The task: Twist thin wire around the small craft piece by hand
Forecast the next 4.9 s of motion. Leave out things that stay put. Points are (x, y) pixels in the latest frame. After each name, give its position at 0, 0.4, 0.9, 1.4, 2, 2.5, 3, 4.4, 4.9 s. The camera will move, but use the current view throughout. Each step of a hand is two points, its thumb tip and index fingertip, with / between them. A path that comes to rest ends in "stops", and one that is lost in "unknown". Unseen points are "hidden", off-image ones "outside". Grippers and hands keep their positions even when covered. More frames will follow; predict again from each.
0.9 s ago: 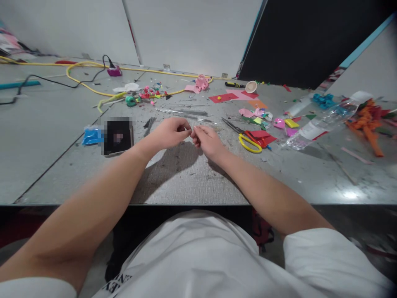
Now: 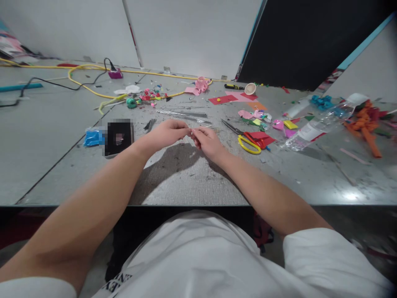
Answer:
small red craft piece: (192, 135) (192, 134) (191, 135) (191, 134) (191, 136) (191, 136) (189, 137) (188, 140) (187, 142)
thin silver wire: (191, 130) (191, 129) (190, 130) (191, 131) (190, 132) (190, 131) (189, 133) (188, 137) (187, 138)
left hand: (192, 132)/(187, 139) (191, 131)/(186, 138) (191, 132)/(186, 139) (193, 133)/(188, 140) (192, 137)/(190, 143) (190, 134)/(188, 141) (189, 136)/(185, 142) (186, 144)/(185, 150) (186, 145)/(184, 149)
right hand: (188, 126)/(192, 138) (187, 124)/(192, 138) (187, 125)/(192, 139) (187, 126)/(192, 138) (187, 127)/(192, 140) (187, 127)/(191, 139) (185, 129)/(191, 142) (185, 139)/(191, 148) (185, 140)/(192, 149)

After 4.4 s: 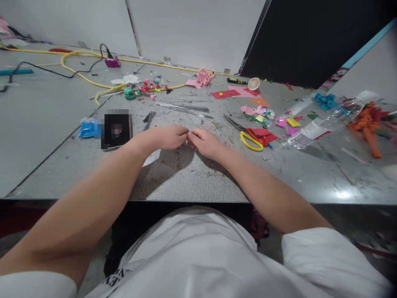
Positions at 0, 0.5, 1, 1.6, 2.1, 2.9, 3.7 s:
small red craft piece: (189, 135) (188, 137) (189, 138) (189, 137) (190, 138) (192, 134) (197, 133)
left hand: (187, 139)/(186, 145) (186, 139)/(184, 144) (186, 141)/(184, 145) (185, 139)/(184, 143) (183, 148)/(184, 151) (191, 137)/(189, 141) (190, 138)/(187, 141)
right hand: (186, 134)/(191, 143) (186, 135)/(193, 144) (184, 136)/(193, 146) (185, 136)/(192, 145) (187, 142)/(188, 145) (188, 125)/(193, 135) (197, 120)/(197, 126)

